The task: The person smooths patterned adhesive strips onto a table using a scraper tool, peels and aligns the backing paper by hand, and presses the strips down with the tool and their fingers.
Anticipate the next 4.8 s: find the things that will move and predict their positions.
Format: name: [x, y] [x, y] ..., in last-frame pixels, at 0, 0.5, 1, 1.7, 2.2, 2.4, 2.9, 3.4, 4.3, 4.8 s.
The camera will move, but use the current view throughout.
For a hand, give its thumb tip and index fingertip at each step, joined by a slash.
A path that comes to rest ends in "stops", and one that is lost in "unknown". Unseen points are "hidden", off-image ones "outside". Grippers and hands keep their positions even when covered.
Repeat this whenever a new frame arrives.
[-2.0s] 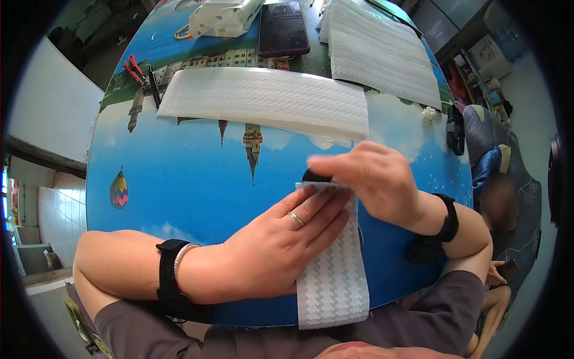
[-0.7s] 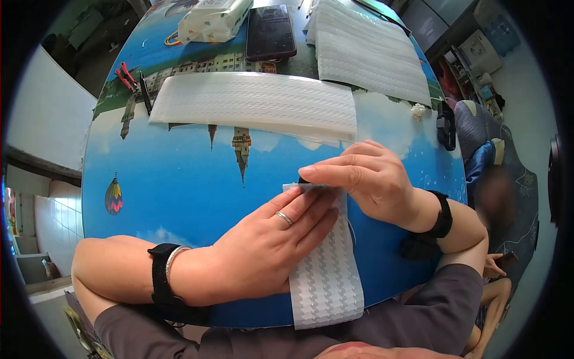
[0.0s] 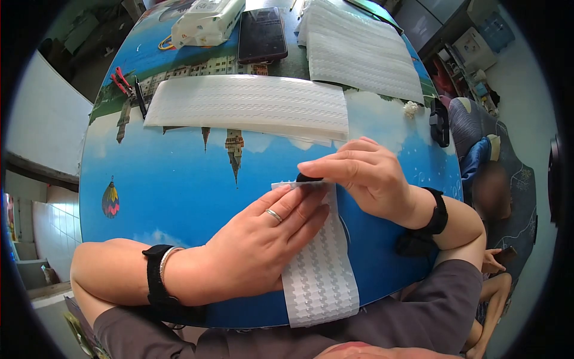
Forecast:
black square scraper: [310, 177] [330, 154] [320, 162] [306, 174] [318, 166] [313, 172] [325, 154] [336, 143] [330, 140] [327, 138]
white patterned adhesive strip: [319, 263] [318, 262] [324, 263] [325, 262] [324, 261] [323, 261] [314, 258] [307, 248] [338, 159] [370, 60]
left hand: [298, 266]/[322, 209] [297, 266]/[323, 209] [305, 271]/[332, 206] [305, 270]/[333, 206] [304, 271]/[332, 206] [303, 270]/[332, 206] [297, 258]/[334, 205] [280, 212]/[318, 186] [395, 60]/[384, 53] [319, 40]/[301, 51]
right hand: [328, 175]/[301, 166] [334, 158]/[319, 131] [318, 185]/[289, 174] [324, 174]/[298, 162] [329, 174]/[303, 157] [328, 172]/[298, 160] [339, 146]/[319, 124] [348, 147]/[351, 147] [393, 181]/[362, 143] [423, 68]/[428, 52]

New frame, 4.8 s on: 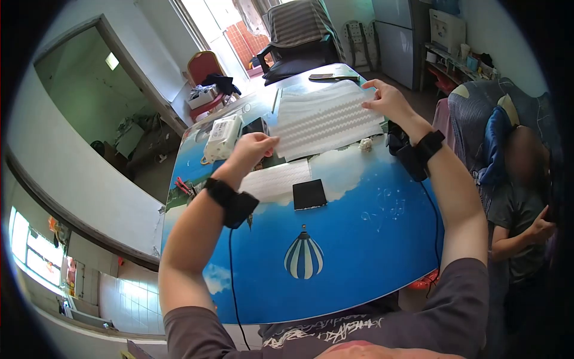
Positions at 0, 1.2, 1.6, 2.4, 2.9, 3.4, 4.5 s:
black square scraper: [309, 195] [309, 195] [316, 197] [299, 209] [310, 233] [313, 218] [308, 236]
left hand: [277, 137]/[274, 147] [296, 151]/[291, 141] [276, 214]/[279, 212] [279, 233]/[270, 235] [281, 260]/[275, 257] [264, 243]/[268, 252] [278, 255]/[279, 261]
right hand: [363, 105]/[363, 89] [340, 131]/[340, 127] [310, 199]/[311, 180] [284, 219]/[281, 211] [292, 245]/[291, 246] [300, 229]/[294, 231] [296, 248]/[294, 249]

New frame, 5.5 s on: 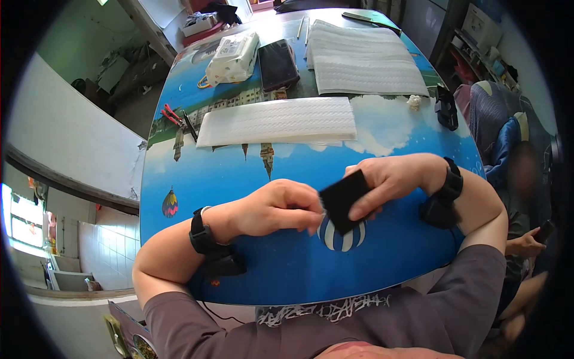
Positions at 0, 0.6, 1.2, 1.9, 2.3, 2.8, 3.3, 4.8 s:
black square scraper: [346, 201] [339, 201] [361, 193] [357, 214] [361, 200] [379, 190] [373, 206] [380, 208]
left hand: [319, 223]/[313, 230] [323, 215]/[314, 220] [317, 201]/[323, 205] [326, 222]/[317, 229] [319, 200]/[327, 199] [288, 181]/[284, 202] [314, 136]/[326, 144] [389, 100]/[397, 90]
right hand: [353, 215]/[344, 211] [334, 219]/[340, 220] [365, 204]/[374, 215] [356, 223]/[356, 218] [354, 201]/[358, 212] [370, 195]/[369, 204] [363, 213]/[365, 212] [368, 221]/[368, 213]

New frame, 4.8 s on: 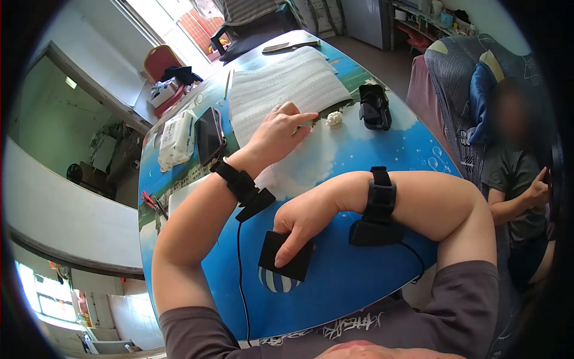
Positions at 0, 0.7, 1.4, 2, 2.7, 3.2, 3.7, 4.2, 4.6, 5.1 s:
black square scraper: [286, 256] [282, 256] [301, 195] [267, 219] stops
white patterned adhesive strip: [202, 190] [202, 190] [206, 182] [287, 269] [275, 284] [273, 286] [274, 289] [276, 280] stops
left hand: [308, 130]/[314, 115] [222, 212]/[218, 184] [183, 204]/[186, 199] [246, 275]/[233, 271] [277, 323]/[272, 262] [272, 318]/[275, 281] [263, 300]/[274, 285] [261, 290]/[274, 273] [261, 285]/[274, 269] [260, 285]/[274, 269]
right hand: [275, 270]/[298, 255] [278, 267]/[298, 253] [306, 203]/[331, 178] [274, 203]/[268, 193] [270, 225]/[257, 212] [262, 217]/[247, 211] [259, 202]/[250, 200] [277, 316]/[275, 312] [266, 319]/[266, 313] [264, 317]/[265, 312]

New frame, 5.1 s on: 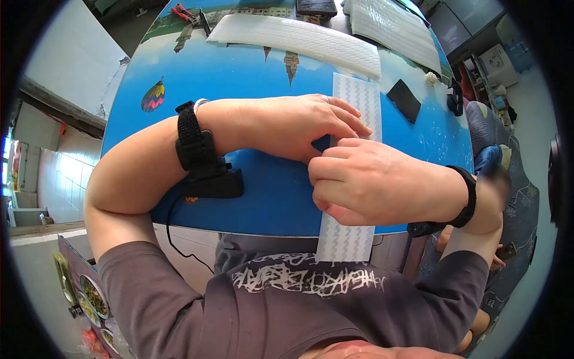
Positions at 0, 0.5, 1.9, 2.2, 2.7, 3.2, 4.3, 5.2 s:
white patterned adhesive strip: [352, 163] [355, 178] [348, 177] [350, 170] [352, 159] [348, 174] [352, 154] [350, 156]
left hand: [326, 161]/[362, 149] [326, 195]/[360, 165] [319, 244]/[366, 189] [330, 244]/[372, 183] [325, 245]/[381, 206] [324, 241]/[376, 208] [314, 149]/[343, 116] [316, 147]/[344, 111]
right hand: [331, 203]/[333, 198] [449, 75]/[450, 73] [355, 118]/[355, 95] [354, 118]/[353, 94] [355, 115]/[351, 95] [350, 121]/[348, 96] [360, 112]/[354, 96] [358, 111]/[358, 104]

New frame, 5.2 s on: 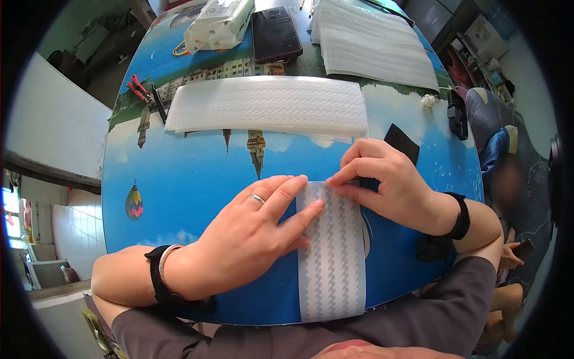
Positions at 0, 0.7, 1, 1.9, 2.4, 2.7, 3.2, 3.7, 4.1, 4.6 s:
left hand: [297, 244]/[321, 204] [298, 244]/[321, 207] [298, 243]/[319, 205] [299, 245]/[312, 202] [295, 244]/[315, 205] [291, 241]/[315, 205] [290, 237]/[326, 208] [292, 235]/[324, 208] [290, 237]/[324, 207] [296, 241]/[334, 212]
right hand: [341, 193]/[339, 185] [340, 193]/[331, 185] [340, 192]/[323, 186] [340, 189]/[331, 181] [345, 188]/[345, 181] [350, 193]/[348, 186] [355, 184]/[357, 178] [367, 191]/[364, 181] [375, 162]/[379, 147] [393, 159]/[392, 135]

